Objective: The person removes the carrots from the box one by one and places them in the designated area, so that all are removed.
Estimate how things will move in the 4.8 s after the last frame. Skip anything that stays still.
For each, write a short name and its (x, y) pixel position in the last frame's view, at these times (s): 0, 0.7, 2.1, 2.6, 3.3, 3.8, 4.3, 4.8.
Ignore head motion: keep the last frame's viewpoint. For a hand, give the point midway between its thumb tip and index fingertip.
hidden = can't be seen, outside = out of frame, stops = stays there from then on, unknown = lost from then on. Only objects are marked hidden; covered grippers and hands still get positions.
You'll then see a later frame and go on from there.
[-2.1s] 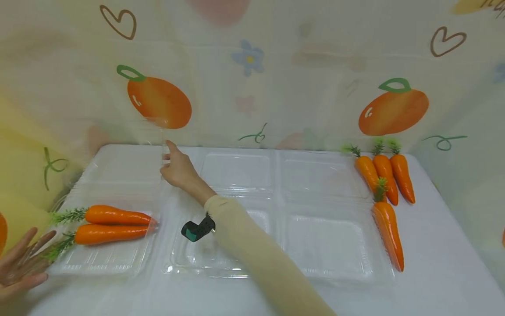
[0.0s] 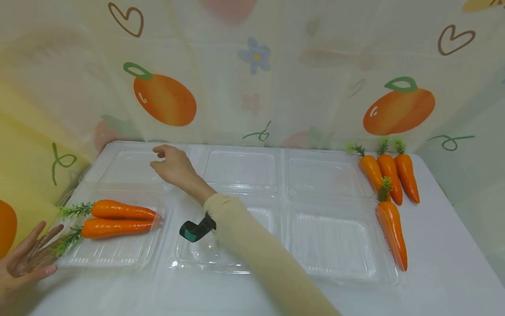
orange toy carrot with green top: (120, 210) (120, 210) (118, 212) (113, 209) (102, 193) (109, 189) (126, 179) (141, 167)
right hand: (146, 157) (109, 198) (128, 215) (119, 210) (116, 198) (124, 197) (139, 190) (153, 181)

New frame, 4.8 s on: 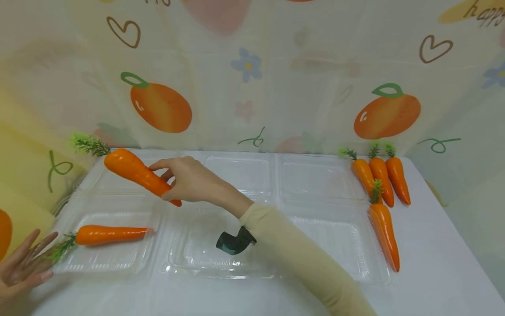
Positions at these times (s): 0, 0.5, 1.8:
orange toy carrot with green top: (137, 172) (170, 172) hidden
right hand: (149, 185) (177, 185) unknown

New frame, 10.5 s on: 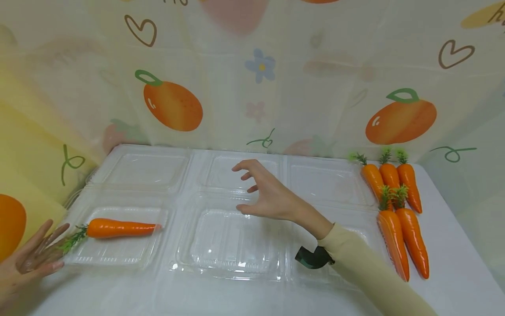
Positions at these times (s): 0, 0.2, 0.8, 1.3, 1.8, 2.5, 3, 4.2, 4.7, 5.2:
orange toy carrot with green top: (119, 228) (119, 228) (119, 228) (119, 228) (119, 228) (119, 228) (119, 228) hidden hidden (106, 221)
right hand: (229, 189) (225, 190) (215, 188) (199, 188) (178, 193) (141, 202) (129, 211) unknown

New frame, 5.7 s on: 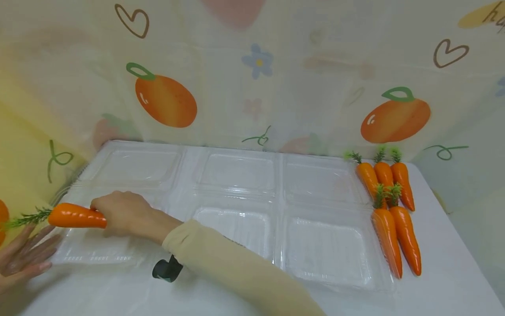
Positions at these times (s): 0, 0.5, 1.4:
orange toy carrot with green top: (87, 217) (85, 213) (119, 204)
right hand: (94, 224) (95, 220) (129, 211)

